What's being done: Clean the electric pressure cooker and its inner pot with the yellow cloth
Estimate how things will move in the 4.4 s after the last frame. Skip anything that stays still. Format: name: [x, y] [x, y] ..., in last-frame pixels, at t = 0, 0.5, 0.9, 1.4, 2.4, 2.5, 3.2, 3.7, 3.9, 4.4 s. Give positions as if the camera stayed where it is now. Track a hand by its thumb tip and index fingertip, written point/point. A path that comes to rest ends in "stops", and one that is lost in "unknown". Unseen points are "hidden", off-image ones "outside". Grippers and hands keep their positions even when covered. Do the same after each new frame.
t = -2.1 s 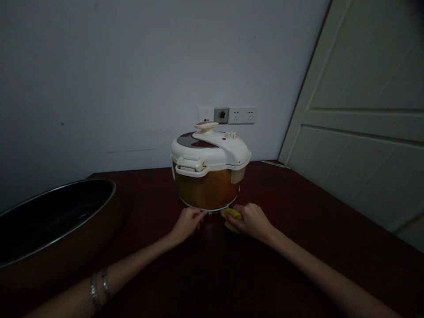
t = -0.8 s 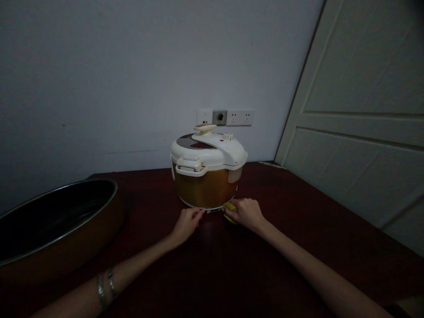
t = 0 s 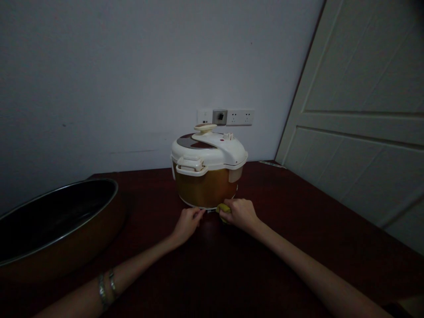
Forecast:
yellow cloth: [224, 210] [221, 209] [237, 209] [217, 211] [217, 210] [214, 210] [215, 209] [204, 213] [214, 209] [216, 210]
right hand: [221, 210]/[227, 209] [220, 210]/[224, 208] [234, 208]/[233, 205] [215, 215]/[217, 208] [215, 213]/[218, 209] [213, 213]/[215, 210] [216, 213]/[218, 208] [206, 213]/[206, 212] [215, 213]/[216, 209] [217, 214]/[218, 210]

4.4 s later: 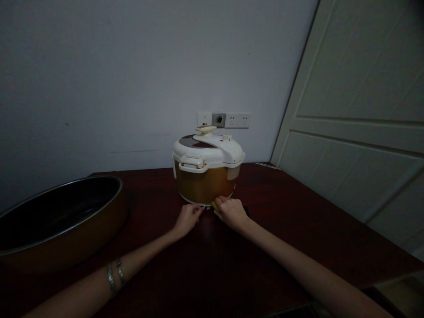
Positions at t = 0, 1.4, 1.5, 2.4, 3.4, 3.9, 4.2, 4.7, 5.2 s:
yellow cloth: [215, 206] [227, 202] [229, 202] [222, 207] [227, 210] [221, 210] [226, 211] [224, 210] [211, 210]
left hand: [204, 207]/[203, 217] [205, 207]/[203, 216] [205, 208]/[204, 217] [182, 200]/[181, 208] [195, 208]/[190, 218] [205, 210]/[199, 218] stops
right hand: [216, 210]/[217, 206] [228, 204]/[228, 202] [230, 205]/[230, 202] [227, 209]/[225, 207] [226, 212]/[230, 207] [218, 207]/[224, 206] [224, 205]/[230, 203] [222, 206]/[228, 203] [209, 211]/[215, 208]

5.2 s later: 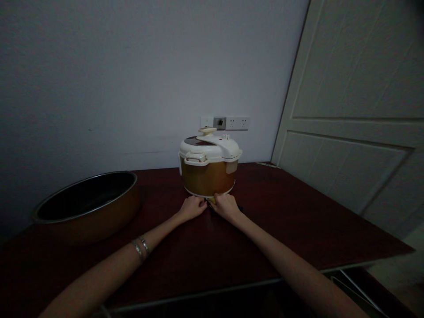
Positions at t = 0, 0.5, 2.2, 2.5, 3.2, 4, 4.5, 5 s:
yellow cloth: [213, 201] [215, 202] [237, 192] [236, 195] [239, 199] [209, 215] [175, 202] [183, 198]
left hand: [205, 203]/[202, 209] [204, 204]/[203, 208] [212, 196]/[203, 198] [193, 161]/[184, 163] [194, 167]/[185, 166] [198, 213]/[204, 202] [173, 193]/[171, 191] unknown
right hand: [211, 202]/[216, 201] [213, 202]/[219, 202] [237, 182]/[236, 181] [233, 185]/[235, 185] [236, 188]/[238, 186] [204, 212]/[204, 204] [207, 209]/[207, 203] [215, 215]/[212, 207]

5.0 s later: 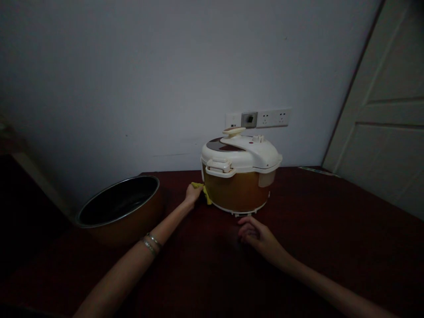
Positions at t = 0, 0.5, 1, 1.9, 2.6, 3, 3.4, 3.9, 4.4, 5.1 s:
yellow cloth: [205, 209] [213, 206] [220, 210] [211, 187] [251, 187] [249, 187] [245, 200] [277, 211] [238, 169] [251, 171]
right hand: [243, 238]/[239, 226] [243, 240]/[238, 229] [244, 242]/[239, 232] [243, 243]/[238, 236] [247, 246]/[240, 243] [248, 249]/[239, 248] [261, 244]/[255, 248] [268, 200]/[265, 184] [243, 173]/[240, 168] [252, 175]/[249, 172]

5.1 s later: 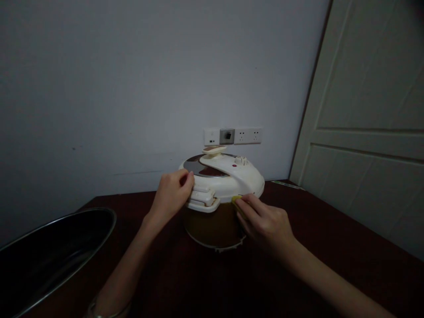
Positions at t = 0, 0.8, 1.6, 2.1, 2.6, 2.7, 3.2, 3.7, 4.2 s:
yellow cloth: [237, 202] [222, 189] [217, 186] [227, 175] [241, 174] [243, 159] [234, 175] stops
left hand: [193, 174]/[190, 188] [191, 213]/[196, 205] [191, 218]/[198, 211] [191, 214]/[196, 209] [190, 205]/[191, 200] [191, 193]/[190, 183] [194, 181]/[195, 172] [192, 176]/[198, 175] [193, 175]/[198, 176]
right hand: [239, 208]/[235, 202] [228, 198]/[220, 189] [223, 196]/[214, 189] [232, 180]/[227, 173] [247, 182]/[241, 173] [245, 169]/[237, 162] [239, 186]/[232, 191] [244, 184]/[233, 185] [242, 181]/[233, 178]

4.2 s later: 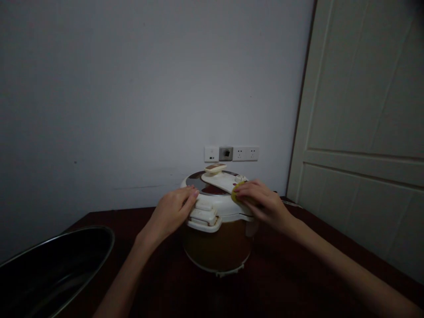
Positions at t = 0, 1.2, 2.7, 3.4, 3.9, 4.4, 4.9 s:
yellow cloth: [237, 193] [219, 170] [191, 190] [218, 203] [199, 202] [195, 205] [190, 210]
left hand: [198, 194]/[202, 194] [196, 193]/[200, 191] [183, 196]/[186, 191] [182, 197]/[185, 190] [183, 196]/[186, 191] [182, 196]/[186, 192] [191, 230]/[188, 231]
right hand: [244, 201]/[235, 197] [206, 161]/[204, 158] [188, 190]/[188, 194] [220, 211]/[212, 211] [195, 201]/[193, 205] [197, 209]/[193, 211] [199, 217]/[189, 223]

